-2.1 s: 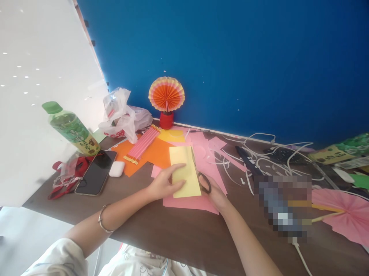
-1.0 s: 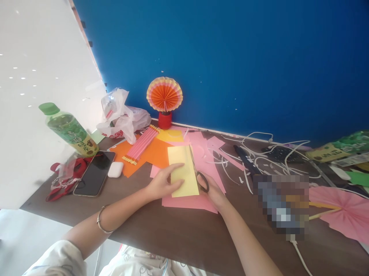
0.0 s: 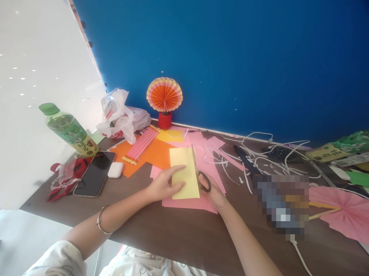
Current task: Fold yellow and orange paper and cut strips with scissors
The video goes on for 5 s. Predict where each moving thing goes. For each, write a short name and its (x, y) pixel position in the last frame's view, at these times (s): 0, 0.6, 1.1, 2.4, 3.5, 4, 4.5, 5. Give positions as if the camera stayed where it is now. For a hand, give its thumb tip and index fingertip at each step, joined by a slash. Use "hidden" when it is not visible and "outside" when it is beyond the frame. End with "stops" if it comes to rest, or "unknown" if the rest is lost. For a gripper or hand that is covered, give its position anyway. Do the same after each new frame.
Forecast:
folded yellow paper: (184, 173) (185, 173) (184, 173) (185, 175) (185, 176) (186, 176) (176, 166) (176, 163)
black-handled scissors: (198, 171) (197, 171) (197, 171) (198, 170) (199, 170) (198, 170) (214, 163) (231, 166)
left hand: (182, 183)/(184, 167) (182, 184)/(184, 167) (182, 183)/(184, 167) (183, 185)/(186, 169) (183, 185)/(186, 170) (183, 185)/(186, 170) (173, 169)/(173, 157) (171, 172)/(177, 159)
right hand: (198, 174)/(188, 174) (197, 173)/(187, 172) (197, 174)/(188, 174) (199, 173)/(191, 176) (199, 172)/(190, 171) (198, 172)/(191, 175) (212, 165)/(210, 172) (219, 164)/(220, 165)

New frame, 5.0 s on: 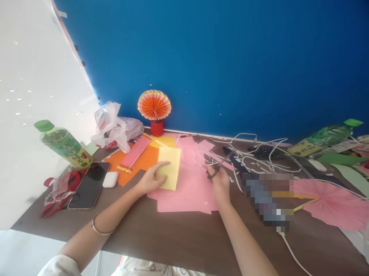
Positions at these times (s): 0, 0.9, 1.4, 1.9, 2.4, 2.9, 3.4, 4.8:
folded yellow paper: (168, 168) (171, 172) (163, 162) (157, 156) (161, 159) stops
black-handled scissors: (218, 166) (216, 165) (238, 172) (190, 179) stops
left hand: (164, 177)/(169, 164) (161, 180)/(170, 174) (163, 170)/(162, 158) (162, 165)/(155, 152) (165, 168)/(159, 154) stops
right hand: (207, 166)/(209, 167) (202, 170)/(209, 169) (233, 164)/(241, 171) (186, 184)/(198, 186) (185, 184)/(197, 187) (185, 181)/(196, 188) stops

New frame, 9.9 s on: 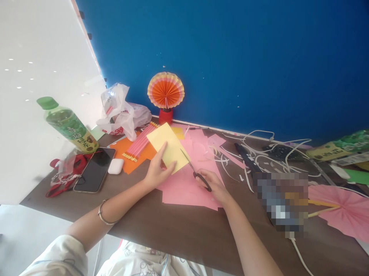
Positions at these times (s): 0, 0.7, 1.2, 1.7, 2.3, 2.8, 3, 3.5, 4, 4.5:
folded yellow paper: (168, 148) (168, 148) (168, 148) (168, 148) (168, 148) (168, 148) (168, 149) (172, 152) stops
left hand: (175, 162)/(166, 141) (175, 162)/(165, 141) (175, 162)/(165, 142) (175, 162)/(166, 142) (175, 162)/(165, 142) (175, 163)/(165, 142) (175, 161)/(165, 141) (178, 165)/(170, 145) stops

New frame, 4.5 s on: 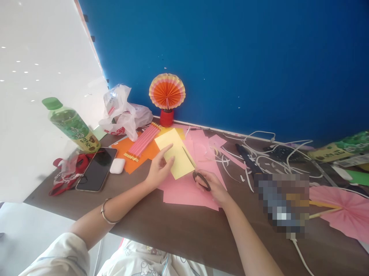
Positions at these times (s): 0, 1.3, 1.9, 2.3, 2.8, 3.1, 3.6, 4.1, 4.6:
folded yellow paper: (175, 153) (177, 158) (177, 158) (177, 158) (177, 158) (177, 158) (176, 158) (176, 158) (177, 161)
left hand: (173, 157)/(173, 147) (173, 159)/(175, 154) stops

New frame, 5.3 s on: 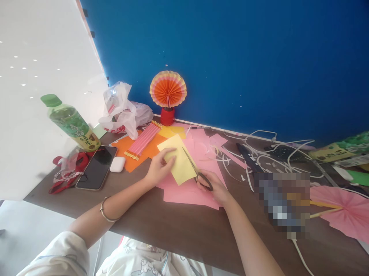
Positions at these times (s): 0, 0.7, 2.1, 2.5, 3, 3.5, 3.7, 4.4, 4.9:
folded yellow paper: (178, 159) (177, 159) (178, 164) (179, 165) (179, 164) (179, 165) (179, 165) (180, 165) (182, 170)
left hand: (174, 157)/(176, 151) (174, 157)/(176, 151) (173, 155)/(171, 145) (173, 156)/(172, 146) (174, 156)/(172, 146) (173, 156)/(172, 147) (174, 156)/(171, 144) (175, 154)/(177, 158) (179, 158)/(176, 167)

